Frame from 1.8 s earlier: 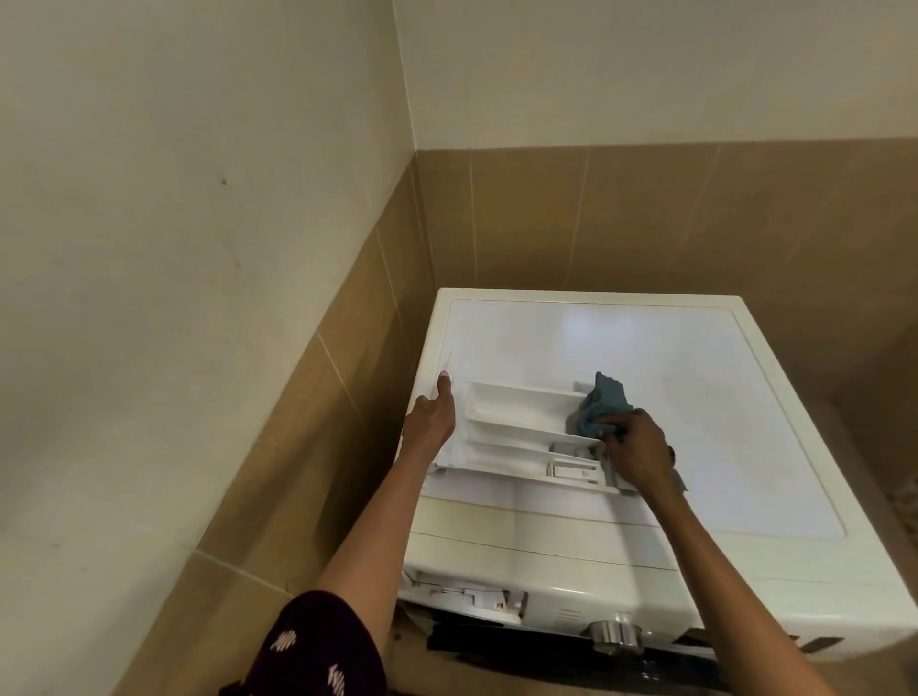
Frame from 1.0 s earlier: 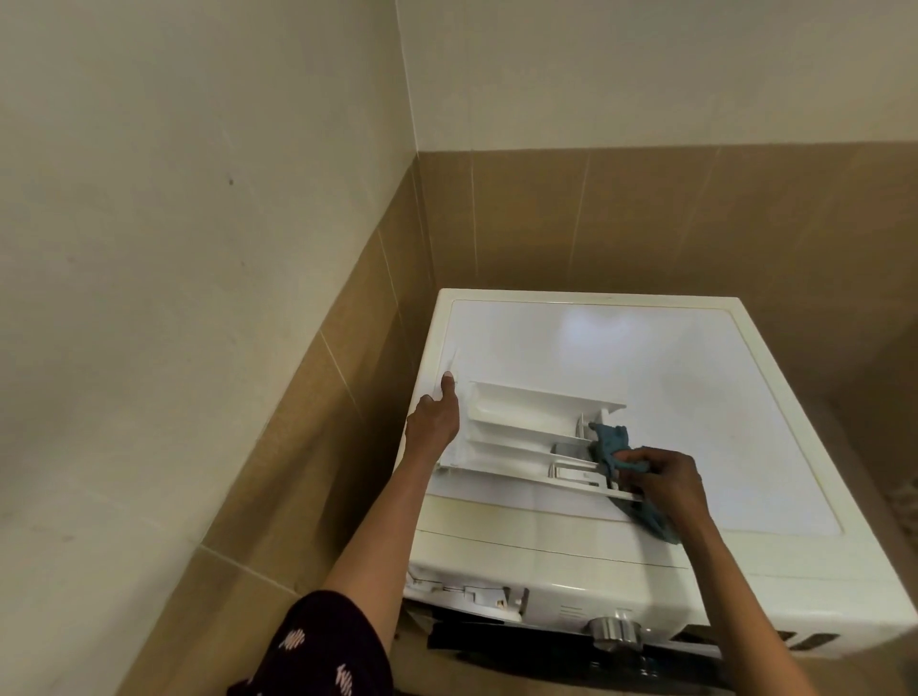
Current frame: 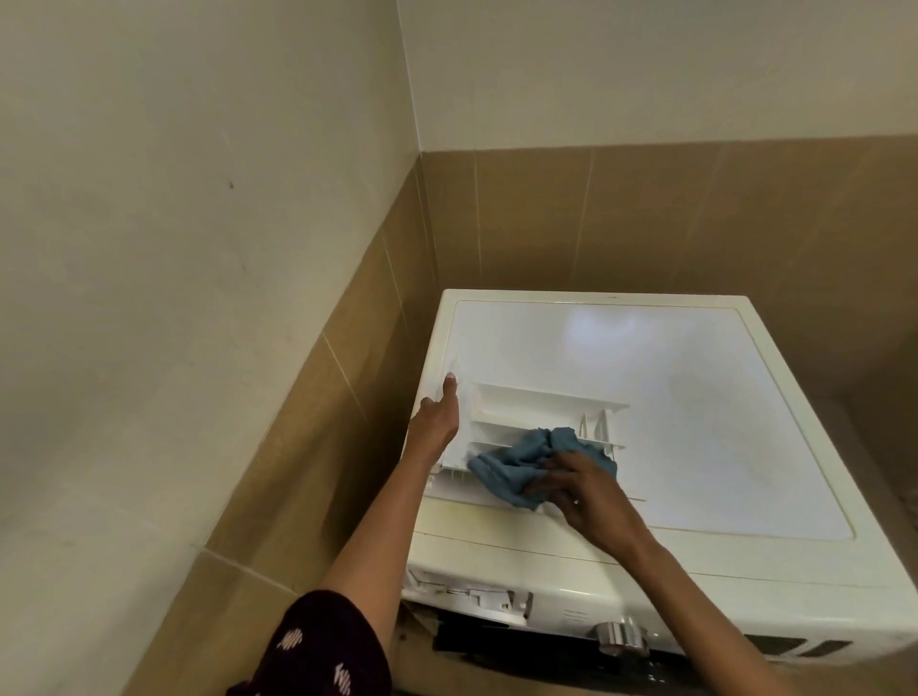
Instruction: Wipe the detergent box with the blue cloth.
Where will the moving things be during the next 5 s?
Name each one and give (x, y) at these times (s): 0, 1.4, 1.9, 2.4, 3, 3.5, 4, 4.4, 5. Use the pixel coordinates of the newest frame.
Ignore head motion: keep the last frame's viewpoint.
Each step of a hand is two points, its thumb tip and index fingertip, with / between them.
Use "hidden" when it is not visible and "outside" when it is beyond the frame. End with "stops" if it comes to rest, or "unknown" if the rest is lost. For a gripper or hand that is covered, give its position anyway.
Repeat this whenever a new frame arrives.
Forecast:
white detergent drawer: (522, 428) (534, 450) (529, 443) (523, 446) (520, 452) (522, 450) (546, 439) (548, 442) (572, 426)
blue cloth: (531, 459) (577, 428) (563, 398) (542, 405) (598, 437) (602, 440) (678, 465) (681, 456) (617, 379)
left hand: (452, 376)/(433, 403) (471, 420)/(464, 409) (467, 344)/(462, 369) (477, 360)/(461, 343) (471, 380)/(459, 347) (474, 380)/(460, 348) (472, 379)/(462, 352) (470, 383)/(460, 352) (484, 378)/(471, 337)
right hand: (545, 499)/(528, 494) (566, 390)/(563, 397) (565, 428)/(548, 399) (531, 430)/(529, 416) (505, 399)/(490, 400) (507, 403)/(494, 403) (611, 397)/(608, 399) (586, 404)/(574, 399) (620, 351)/(602, 370)

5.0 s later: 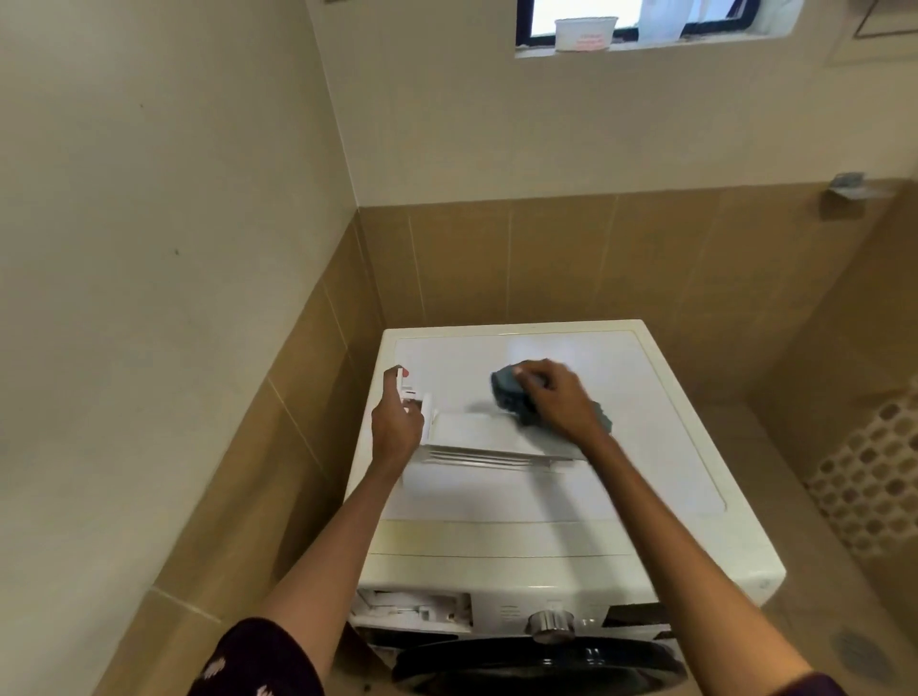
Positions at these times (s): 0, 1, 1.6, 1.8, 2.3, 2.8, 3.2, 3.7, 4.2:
white detergent drawer: (491, 438) (511, 443) (460, 445) (461, 453) (454, 467) (457, 480) (459, 484) (460, 489) (472, 476)
blue cloth: (516, 393) (434, 414) (443, 411) (444, 413) (442, 432) (485, 433) (484, 435) (497, 439) (523, 448)
left hand: (413, 403)/(400, 369) (402, 404)/(399, 371) (401, 405)/(398, 371) (400, 407)/(396, 374) (396, 401)/(404, 412) (395, 443)/(388, 414) (447, 444)/(397, 412) (443, 438)/(401, 406) (439, 438)/(400, 409)
right hand: (517, 370)/(504, 387) (447, 407)/(428, 411) (453, 409)/(435, 408) (454, 409)/(448, 427) (453, 436)/(439, 435) (453, 457)/(440, 449) (455, 466)/(446, 442) (469, 467)/(451, 455) (533, 466)/(527, 464)

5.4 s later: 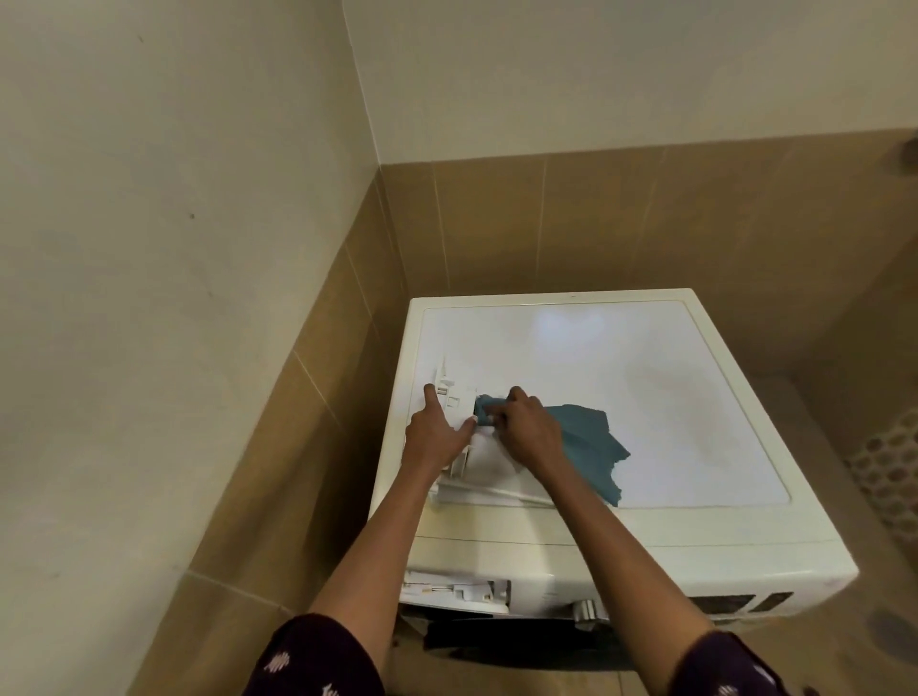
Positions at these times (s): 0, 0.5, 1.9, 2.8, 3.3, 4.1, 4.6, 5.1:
white detergent drawer: (499, 459) (502, 456) (519, 453) (525, 449) (522, 447) (496, 468) (486, 470) (483, 476)
blue cloth: (581, 438) (585, 434) (598, 442) (618, 450) (633, 436) (554, 432) stops
left hand: (476, 418)/(434, 382) (476, 416)/(431, 383) (476, 418)/(430, 384) (475, 414)/(430, 385) (442, 387)/(434, 384) (428, 395)/(435, 397) stops
right hand: (500, 413)/(484, 408) (503, 403)/(492, 404) (605, 466)/(597, 444) (620, 446)/(610, 427) (666, 398)/(651, 390) (474, 418)/(454, 408) (466, 429)/(448, 420) (461, 435)/(443, 429)

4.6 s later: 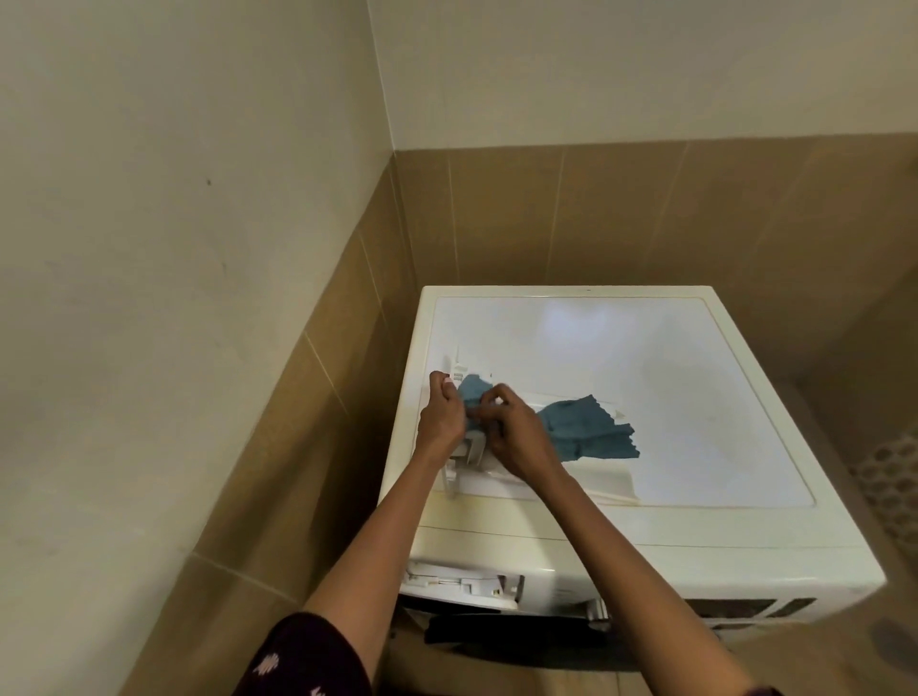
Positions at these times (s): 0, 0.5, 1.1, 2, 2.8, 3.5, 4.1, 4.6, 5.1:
white detergent drawer: (502, 462) (498, 468) (500, 463) (514, 442) (523, 422) (527, 425) (545, 435) (574, 388) (573, 378)
blue cloth: (571, 426) (571, 427) (565, 427) (585, 421) (562, 415) (579, 448) (663, 453) (588, 315) (650, 363)
left hand: (447, 378)/(450, 380) (444, 382)/(451, 384) (442, 377)/(445, 378) (487, 387)/(453, 391) (504, 419)/(448, 384) (503, 447)/(445, 402) (503, 459)/(443, 415) (537, 397)/(506, 319) (563, 377)/(583, 310)
right hand: (484, 419)/(465, 409) (479, 424)/(460, 418) (487, 440)/(468, 432) (508, 373)/(493, 377) (524, 351)/(510, 356) (542, 362)/(540, 355) (692, 403)/(675, 408) (595, 270)/(565, 270) (606, 291)/(618, 287)

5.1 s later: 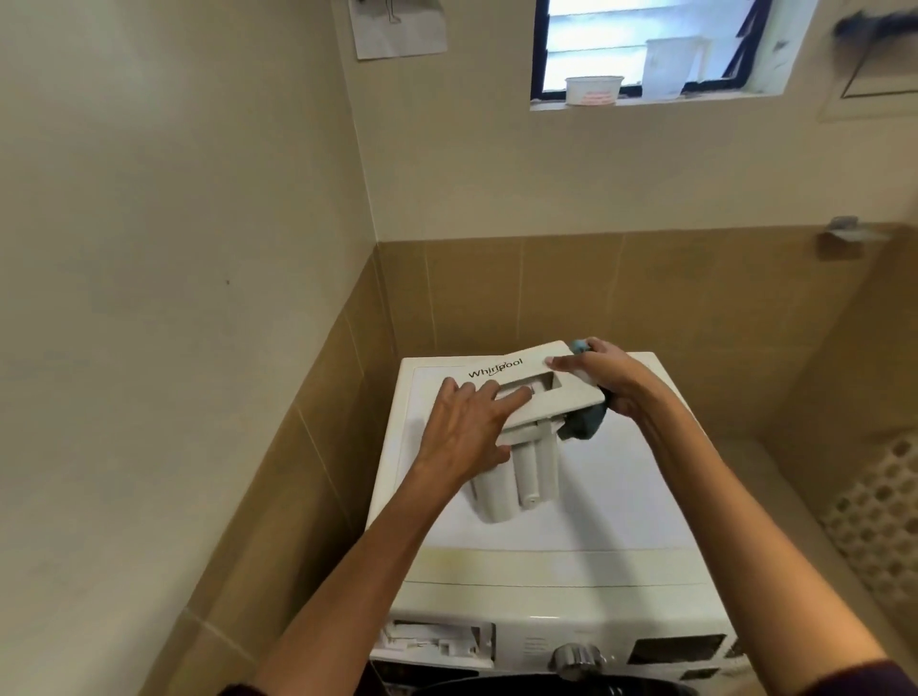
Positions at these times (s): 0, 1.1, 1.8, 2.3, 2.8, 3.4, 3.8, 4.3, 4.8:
white detergent drawer: (522, 431) (525, 437) (518, 463) (516, 445) (535, 441) (534, 439) (525, 446) (529, 441) (522, 448)
blue cloth: (582, 416) (601, 448) (589, 387) (589, 387) (627, 376) (644, 414) (625, 393) (617, 458) (622, 406)
left hand: (513, 430)/(525, 375) (475, 393)/(469, 380) (453, 380)/(473, 380) (465, 341)/(486, 368) (504, 396)/(476, 383) (494, 405)/(464, 387) (493, 397)/(457, 380) (494, 413)/(460, 384) (484, 411)/(447, 384)
right hand: (542, 360)/(554, 357) (602, 350)/(600, 335) (462, 411)/(446, 403) (465, 370)/(470, 376) (530, 354)/(532, 354) (644, 328)/(631, 326) (513, 376)/(501, 364) (611, 367)/(590, 375) (512, 396)/(506, 394)

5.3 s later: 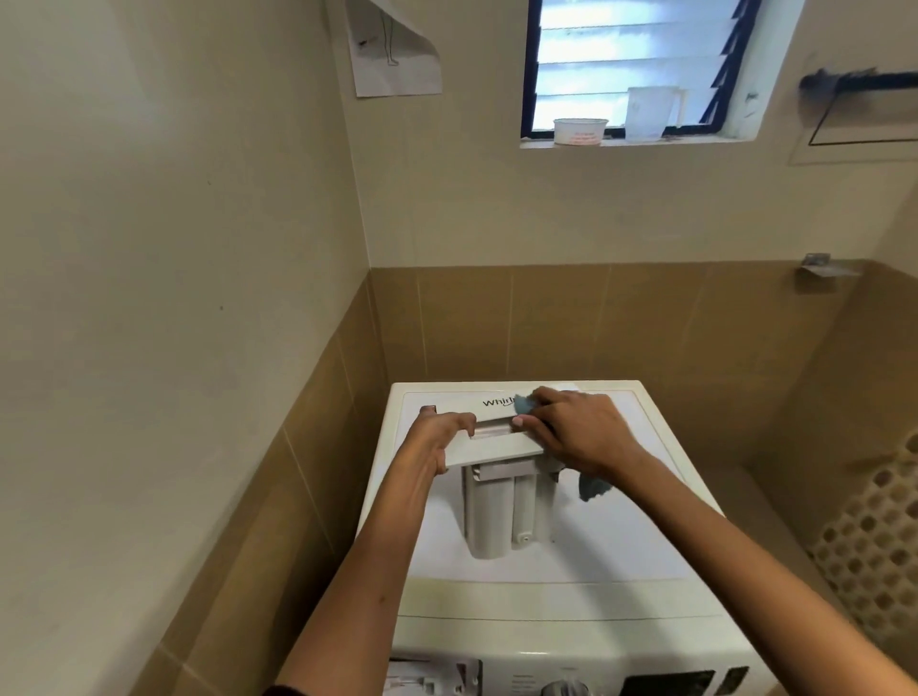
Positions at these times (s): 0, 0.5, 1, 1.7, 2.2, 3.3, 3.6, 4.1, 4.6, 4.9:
white detergent drawer: (511, 471) (506, 469) (535, 460) (456, 419) (455, 473) (460, 514) (464, 514) (462, 516) (467, 519) (474, 522)
blue cloth: (591, 481) (616, 491) (535, 548) (543, 488) (541, 481) (448, 440) (448, 444) (445, 445) (456, 447) (448, 469)
left hand: (472, 433)/(438, 408) (465, 436)/(444, 412) (506, 462)/(483, 396) (447, 371)/(417, 362) (427, 425)/(411, 414) (433, 467)/(414, 461) (432, 468)/(411, 463) (431, 473)/(408, 467) (433, 485)/(409, 482) (436, 489)/(419, 485)
right hand: (513, 411)/(524, 419) (622, 386)/(624, 432) (545, 389)/(534, 439) (472, 425)/(491, 409) (517, 457)/(508, 450) (450, 443)/(450, 453) (441, 457)/(447, 429) (438, 452)/(453, 454) (441, 432)/(447, 434) (438, 438)/(440, 434)

